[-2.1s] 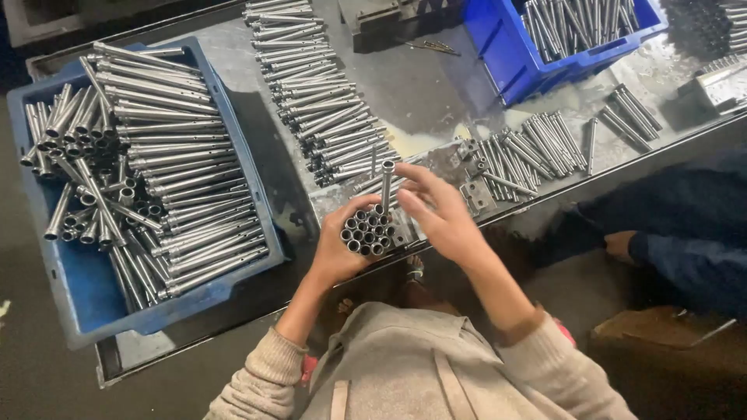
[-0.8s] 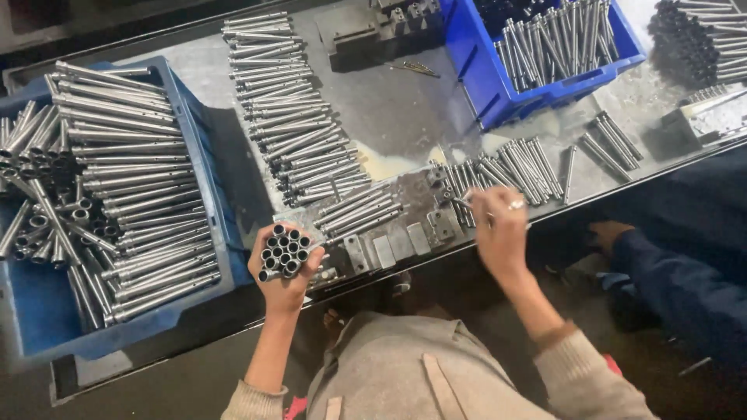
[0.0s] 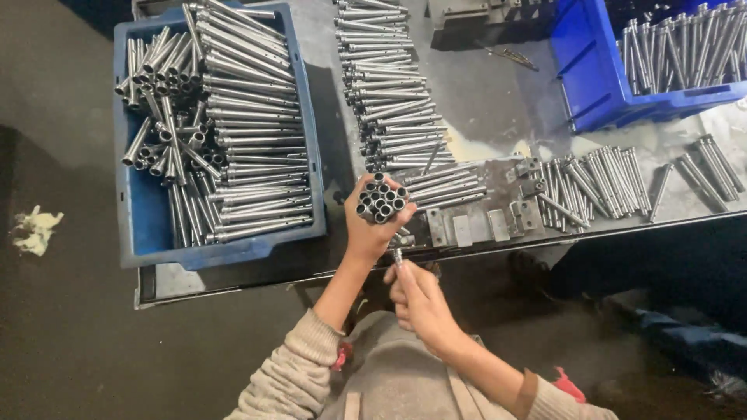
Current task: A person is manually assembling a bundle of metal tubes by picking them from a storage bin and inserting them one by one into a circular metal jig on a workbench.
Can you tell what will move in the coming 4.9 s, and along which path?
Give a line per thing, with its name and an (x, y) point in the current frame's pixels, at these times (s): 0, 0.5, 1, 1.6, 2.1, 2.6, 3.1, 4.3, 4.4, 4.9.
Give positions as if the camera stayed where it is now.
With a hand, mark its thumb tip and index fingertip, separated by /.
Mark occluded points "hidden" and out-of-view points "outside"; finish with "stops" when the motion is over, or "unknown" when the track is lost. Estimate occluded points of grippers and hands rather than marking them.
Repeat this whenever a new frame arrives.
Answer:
steel tube: (403, 274) (399, 284) (400, 289) (476, 231) hidden hidden hidden hidden hidden hidden
steel tube: hidden hidden hidden hidden hidden (444, 213) (401, 284) hidden hidden hidden
right hand: (406, 263)/(385, 278) (398, 251)/(385, 270) (393, 256)/(386, 279) (452, 233)/(455, 229) (587, 183)/(623, 160) (448, 208)/(431, 214) (399, 257)/(391, 279) (564, 182)/(595, 154) (550, 180)/(569, 153) (399, 262)/(382, 280)

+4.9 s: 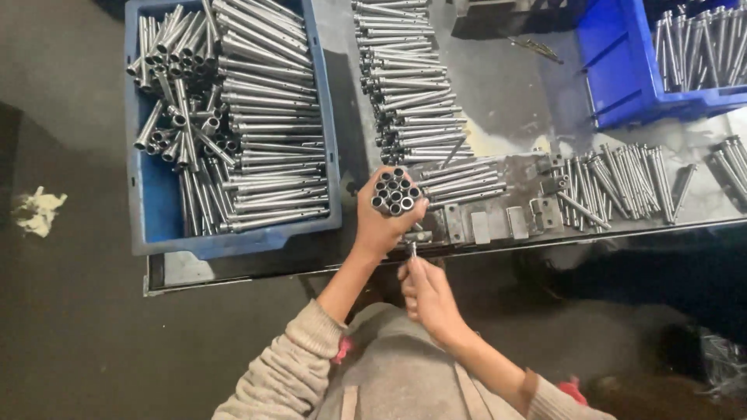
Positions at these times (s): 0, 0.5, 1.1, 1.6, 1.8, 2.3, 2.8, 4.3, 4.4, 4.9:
bundle of steel tubes: (394, 194) (393, 195) (394, 191) (409, 199) (402, 199) (391, 198) (390, 202) (398, 200) stops
steel tube: (416, 271) (400, 294) (500, 236) hidden hidden hidden hidden hidden hidden hidden
steel tube: hidden hidden hidden hidden (458, 202) (415, 282) (498, 225) (496, 233) (491, 231) (496, 238)
left hand: (425, 199)/(409, 185) (421, 203)/(407, 195) (428, 191)/(411, 183) (454, 210)/(427, 186) (439, 207)/(421, 189) (424, 208)/(408, 187) (424, 205)/(406, 190) (430, 196)/(416, 192) stops
right hand: (417, 258)/(398, 275) (396, 292)/(386, 288) (475, 240)/(479, 239) (513, 193)/(517, 168) (440, 198)/(432, 199) (414, 254)/(400, 272) (483, 227)/(483, 218) (473, 241)/(475, 237) (472, 241)/(472, 237) (478, 251)/(479, 223)

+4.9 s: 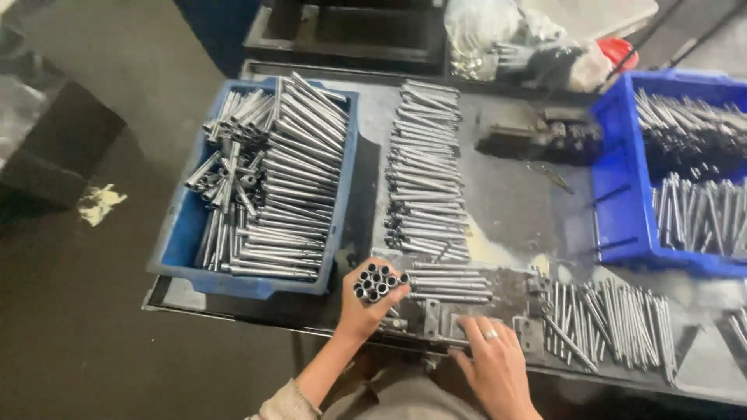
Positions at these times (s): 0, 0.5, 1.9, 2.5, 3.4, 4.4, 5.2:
steel tube: hidden hidden (339, 377) (472, 336) hidden hidden hidden
steel tube: hidden hidden hidden hidden (394, 349) (454, 354) hidden
right hand: (453, 352)/(459, 324) (591, 310)/(638, 303) (336, 374)/(338, 402) (452, 332)/(454, 331) (394, 342)/(380, 360) (448, 355)/(444, 335) (608, 311)/(650, 301)

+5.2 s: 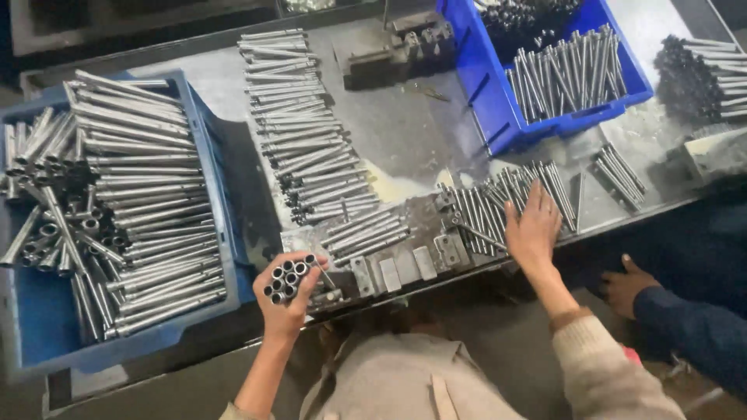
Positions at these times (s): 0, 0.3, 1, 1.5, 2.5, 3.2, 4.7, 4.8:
bundle of steel tubes: (287, 280) (281, 282) (273, 271) (270, 270) (277, 269) (283, 279) (282, 270) (280, 268)
steel tube: hidden (331, 264) (328, 347) (296, 358) (316, 336) hidden hidden hidden
left hand: (320, 262)/(317, 260) (316, 270)/(308, 265) (299, 263)/(303, 272) (293, 259)/(297, 266) (297, 261)/(307, 259) (307, 267)/(304, 259) (306, 266)/(299, 257) (305, 263)/(298, 255)
right hand: (507, 206)/(536, 183) (325, 269)/(318, 266) (324, 307)/(319, 336) (291, 355)/(313, 373) (310, 324)/(313, 351) (355, 139)/(343, 132) (321, 316)/(312, 338) (317, 320)/(308, 341)

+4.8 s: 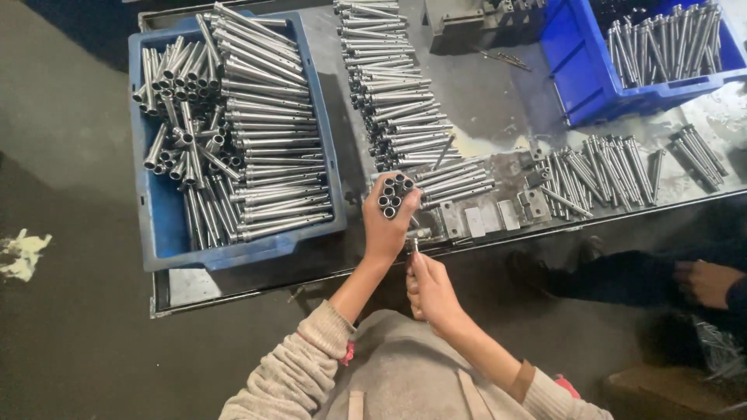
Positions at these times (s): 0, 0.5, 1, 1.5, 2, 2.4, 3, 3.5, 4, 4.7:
bundle of steel tubes: (394, 195) (398, 197) (397, 205) (389, 200) (386, 201) (402, 209) (394, 207) (403, 208) (391, 208) (404, 202)
steel tube: (418, 274) (455, 209) (402, 64) hidden hidden hidden hidden hidden hidden hidden
steel tube: hidden hidden hidden (459, 222) (418, 283) (497, 230) (598, 188) hidden hidden hidden
steel tube: hidden hidden hidden hidden hidden hidden hidden (452, 202) (419, 282) (485, 228)
left hand: (419, 190)/(412, 184) (420, 188)/(414, 185) (419, 190)/(418, 184) (409, 187)/(414, 191) (404, 191)/(410, 187) (431, 194)/(433, 184) (418, 195)/(420, 191) (437, 197)/(430, 193) (423, 195)/(416, 202) (429, 190)/(431, 185)
right hand: (414, 253)/(406, 270) (461, 207)/(436, 221) (417, 70)/(409, 51) (463, 218)/(442, 237) (412, 251)/(410, 276) (485, 233)/(480, 221) (575, 181)/(573, 175) (442, 199)/(438, 200) (414, 247)/(405, 270) (467, 236)/(463, 229)

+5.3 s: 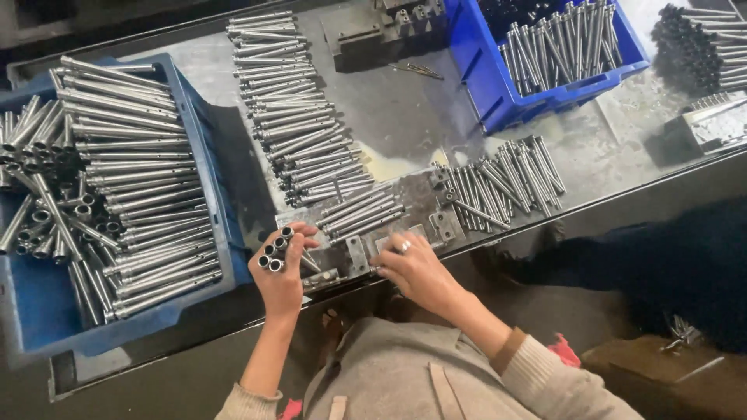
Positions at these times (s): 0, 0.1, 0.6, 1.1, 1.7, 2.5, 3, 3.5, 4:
bundle of steel tubes: (275, 251) (275, 248) (290, 260) (274, 255) (268, 253) (270, 245) (267, 252) (290, 259) (262, 254)
steel tube: (399, 262) (417, 287) hidden hidden hidden hidden hidden hidden hidden
steel tube: hidden hidden (379, 254) (330, 326) (395, 247) hidden hidden hidden hidden
steel tube: hidden hidden hidden hidden hidden hidden hidden (361, 252) (324, 320)
left hand: (300, 231)/(305, 227) (298, 233)/(302, 222) (310, 250)/(321, 233) (294, 242)/(303, 237) (281, 241)/(295, 226) (285, 231)/(295, 219) (281, 237)/(292, 224) (306, 241)/(320, 220) (273, 242)/(300, 244)
right hand: (377, 271)/(380, 269) (392, 301)/(383, 293) (360, 241)/(353, 227) (324, 291)/(321, 319) (380, 258)/(378, 249) (470, 188)/(503, 151) (499, 178)/(516, 146) (345, 256)/(341, 228) (320, 293)/(316, 320)

